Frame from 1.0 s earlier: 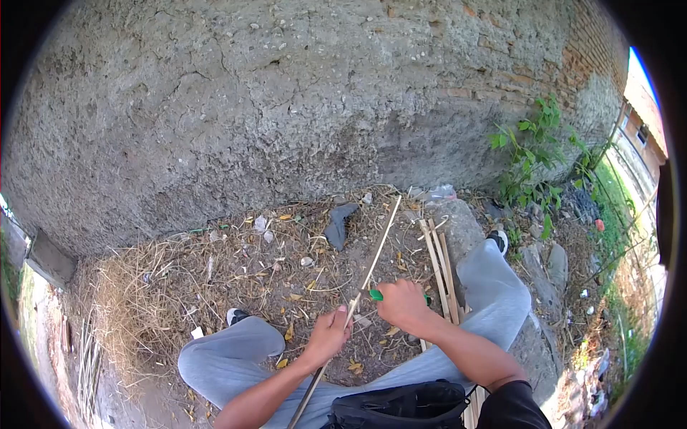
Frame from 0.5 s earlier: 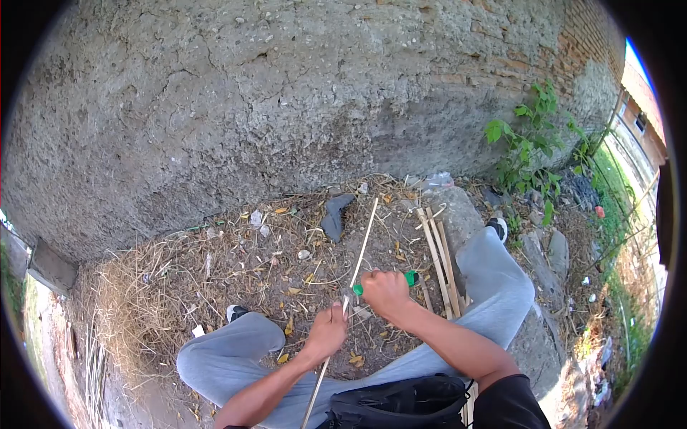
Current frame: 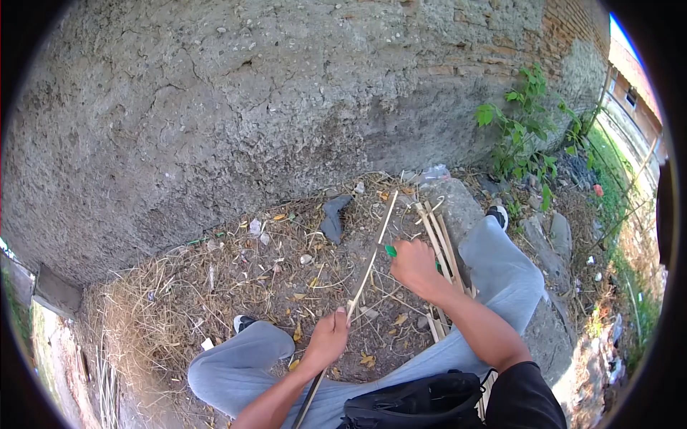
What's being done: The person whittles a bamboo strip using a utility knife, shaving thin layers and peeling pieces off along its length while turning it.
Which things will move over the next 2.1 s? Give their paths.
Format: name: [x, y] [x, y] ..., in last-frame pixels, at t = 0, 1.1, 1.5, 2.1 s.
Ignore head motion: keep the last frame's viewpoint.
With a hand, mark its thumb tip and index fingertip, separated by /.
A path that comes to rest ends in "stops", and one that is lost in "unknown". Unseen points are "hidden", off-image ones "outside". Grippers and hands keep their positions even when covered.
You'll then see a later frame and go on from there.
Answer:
long thin bamboo strip: [353, 307] [356, 320] [322, 307] [346, 310]
green utility knife: [405, 256] [414, 234] [390, 244] [381, 280]
left hand: [341, 310]/[347, 331] [346, 328]/[348, 345] [318, 306]/[321, 324] [339, 307]/[347, 327]
right hand: [401, 255]/[399, 255] [407, 233]/[407, 235] [388, 250]/[389, 248] [372, 279]/[373, 275]

